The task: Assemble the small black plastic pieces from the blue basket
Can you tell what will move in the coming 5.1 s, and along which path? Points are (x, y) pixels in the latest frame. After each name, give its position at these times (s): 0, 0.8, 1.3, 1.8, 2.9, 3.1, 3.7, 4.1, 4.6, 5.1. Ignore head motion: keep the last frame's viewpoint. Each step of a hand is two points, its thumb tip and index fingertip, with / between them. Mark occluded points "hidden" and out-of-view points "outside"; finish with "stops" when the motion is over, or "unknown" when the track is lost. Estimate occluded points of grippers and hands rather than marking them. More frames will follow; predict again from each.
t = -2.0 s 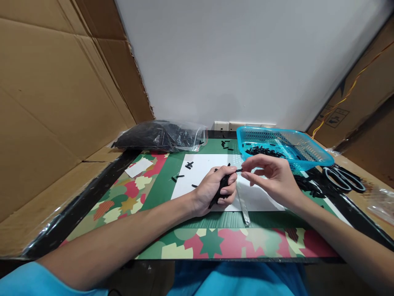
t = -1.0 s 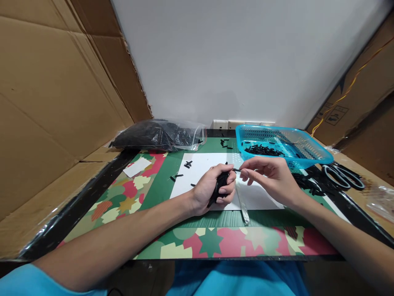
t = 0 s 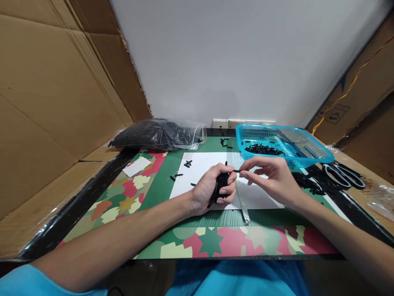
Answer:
small black plastic piece: (237, 171) (238, 174) (239, 176) (237, 175) (239, 178) (238, 176) (238, 175) (238, 179) (240, 185) (239, 177)
left hand: (233, 168)/(227, 183) (238, 171)/(230, 185) (238, 171)/(229, 185) (238, 172)/(229, 185) (239, 176)/(231, 187) (237, 173)/(228, 184) (236, 172)/(226, 184) (240, 175)/(230, 188) (246, 182)/(233, 194) (239, 175)/(229, 185)
right hand: (242, 173)/(240, 175) (241, 176)/(240, 176) (242, 176)/(236, 178) (242, 177)/(237, 179) (248, 179)/(244, 185) (247, 177)/(243, 182) (243, 172)/(241, 176) (240, 178)/(237, 184) (242, 188)/(240, 195) (241, 177)/(241, 182)

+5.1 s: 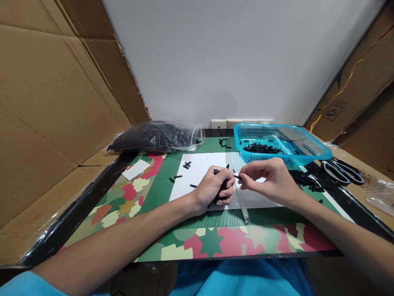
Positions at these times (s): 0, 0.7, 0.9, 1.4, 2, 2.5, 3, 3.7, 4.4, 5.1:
small black plastic piece: (238, 177) (237, 173) (238, 173) (237, 173) (246, 160) hidden hidden hidden hidden hidden
left hand: (237, 175)/(227, 186) (233, 169)/(225, 182) (234, 169)/(227, 183) (233, 169)/(225, 184) (234, 168)/(225, 183) (236, 183)/(228, 191) (233, 171)/(227, 183) stops
right hand: (239, 177)/(240, 182) (244, 176)/(242, 174) (243, 176)/(244, 175) (242, 178)/(246, 179) (252, 164)/(254, 165) (241, 179)/(235, 175) (245, 171)/(243, 173) (243, 175)/(242, 178) (242, 178)/(240, 180) (243, 177)/(242, 177)

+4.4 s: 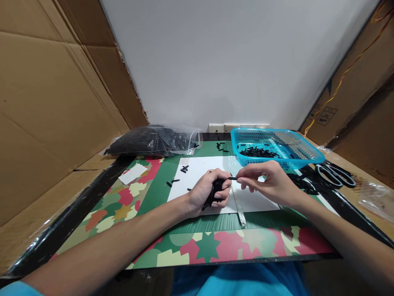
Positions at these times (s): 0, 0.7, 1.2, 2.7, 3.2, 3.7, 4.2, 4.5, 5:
left hand: (229, 175)/(222, 187) (229, 174)/(223, 186) (230, 175)/(223, 187) (234, 168)/(228, 183) (232, 170)/(228, 185) (232, 168)/(226, 183) (232, 167)/(225, 185) (231, 167)/(225, 183) (234, 170)/(228, 186)
right hand: (239, 182)/(237, 183) (240, 181)/(239, 181) (240, 180)/(239, 182) (231, 189)/(225, 188) (237, 175)/(238, 177) (239, 177)/(233, 176) (235, 180)/(234, 179) (236, 178)/(237, 176) (239, 183)/(240, 183)

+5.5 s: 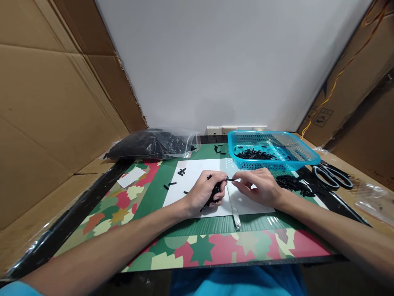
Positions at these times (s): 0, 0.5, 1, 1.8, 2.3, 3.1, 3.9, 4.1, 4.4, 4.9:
blue plastic basket: (272, 151) (272, 151) (272, 151) (272, 151) (272, 151) (270, 152) (263, 154) stops
left hand: (228, 174)/(222, 190) (228, 171)/(222, 188) (228, 172)/(222, 188) (228, 173)/(222, 188) (228, 173)/(222, 188) (227, 174)/(222, 189) (236, 195)/(224, 195) (234, 199)/(225, 196) (238, 192)/(224, 196) (235, 194)/(226, 199)
right hand: (236, 183)/(235, 182) (236, 180)/(234, 179) (236, 183)/(233, 180) (236, 183)/(233, 181) (236, 182)/(234, 180) (242, 167)/(246, 166) (235, 199)/(223, 190) (238, 195)/(222, 188) (237, 186)/(226, 185) (239, 188)/(229, 186)

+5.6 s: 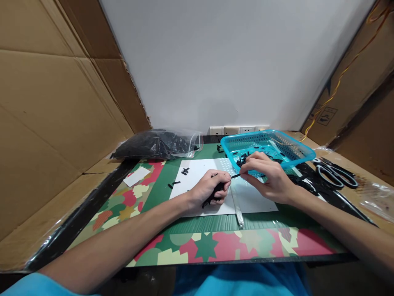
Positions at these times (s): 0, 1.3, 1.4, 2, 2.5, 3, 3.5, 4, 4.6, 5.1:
handful of black plastic pieces: (217, 191) (215, 191) (215, 191) (215, 190) (215, 191) (215, 191) (216, 191) (216, 192) (220, 210) (222, 195)
left hand: (234, 178)/(225, 188) (233, 176)/(222, 188) (233, 173)/(222, 189) (233, 173)/(223, 189) (233, 175)/(221, 189) (233, 174)/(222, 189) (234, 173)/(223, 187) (234, 174)/(223, 188) (239, 203)/(229, 201) (242, 196)/(229, 199)
right hand: (244, 174)/(241, 177) (241, 179)/(239, 180) (241, 179)/(239, 180) (241, 179)/(238, 179) (241, 180)/(239, 182) (242, 178)/(241, 181) (240, 180)/(238, 181) (244, 172)/(242, 174) (240, 201)/(220, 196) (246, 182)/(234, 182)

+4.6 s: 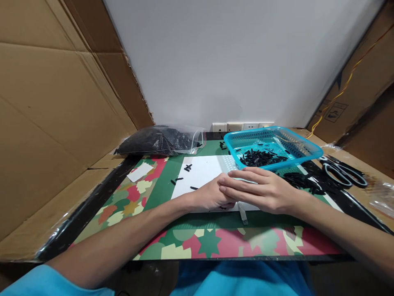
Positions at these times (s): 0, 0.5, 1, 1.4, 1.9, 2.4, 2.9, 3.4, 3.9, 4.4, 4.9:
handful of black plastic pieces: (223, 206) (225, 192) (219, 189) stops
small black plastic piece: hidden (237, 179) (237, 174) (237, 176) (236, 174) (236, 174) (236, 174) (237, 174) (237, 175) (237, 175) (252, 153)
left hand: (242, 200)/(232, 198) (246, 193)/(232, 195) (237, 168)/(227, 187) (236, 170)/(226, 186) (235, 170)/(225, 186) (234, 170)/(225, 185) (235, 169)/(225, 184) (234, 169)/(226, 184) (235, 170)/(226, 184) (235, 172)/(226, 184) (237, 175)/(226, 184)
right hand: (244, 198)/(224, 192) (250, 179)/(238, 179) (248, 174)/(243, 177) (244, 178)/(241, 177) (244, 176)/(242, 178) (244, 176)/(241, 179) (245, 175)/(241, 178) (245, 175)/(242, 178) (246, 174)/(242, 177) (246, 174)/(243, 178) (257, 154)/(256, 157)

